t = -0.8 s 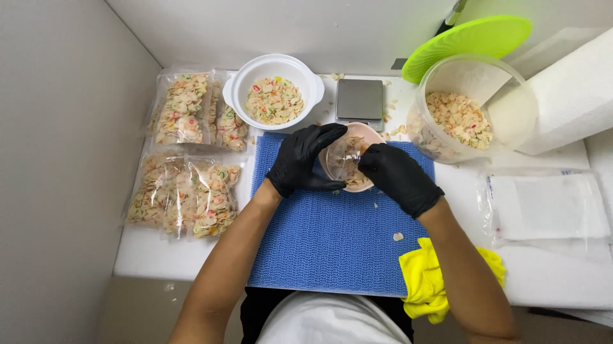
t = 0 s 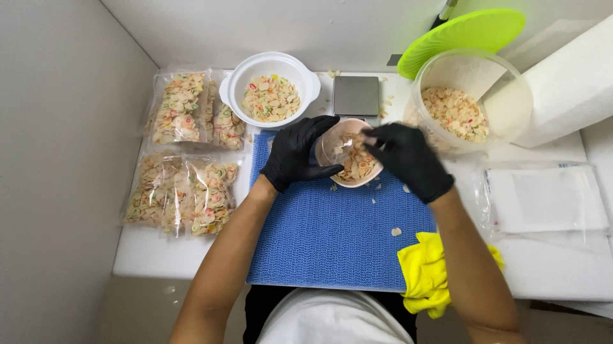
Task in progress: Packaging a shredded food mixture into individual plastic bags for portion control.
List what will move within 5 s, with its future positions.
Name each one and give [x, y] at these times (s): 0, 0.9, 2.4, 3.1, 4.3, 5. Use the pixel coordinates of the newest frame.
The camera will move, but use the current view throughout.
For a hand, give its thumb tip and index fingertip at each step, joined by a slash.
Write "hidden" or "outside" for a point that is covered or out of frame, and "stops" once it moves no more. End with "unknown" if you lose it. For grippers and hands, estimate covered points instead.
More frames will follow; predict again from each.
left hand: [345, 166]/[335, 122] [343, 161]/[338, 118] [345, 168]/[335, 122] [344, 168]/[335, 119] [341, 153]/[328, 110] [340, 157]/[330, 119]
right hand: [361, 145]/[360, 133] [340, 162]/[346, 153] [344, 163]/[346, 158] [345, 146]/[347, 136] [353, 153]/[349, 145] [336, 163]/[338, 155]

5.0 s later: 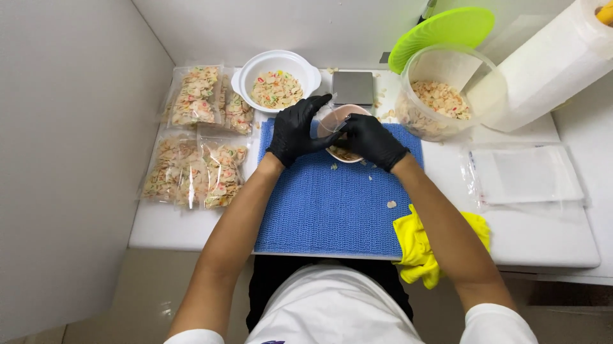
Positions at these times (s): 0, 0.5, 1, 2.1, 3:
right hand: [335, 141]/[337, 134] [350, 103]/[354, 99] [336, 149]/[335, 140] [348, 135]/[348, 134] [366, 94]/[369, 86]

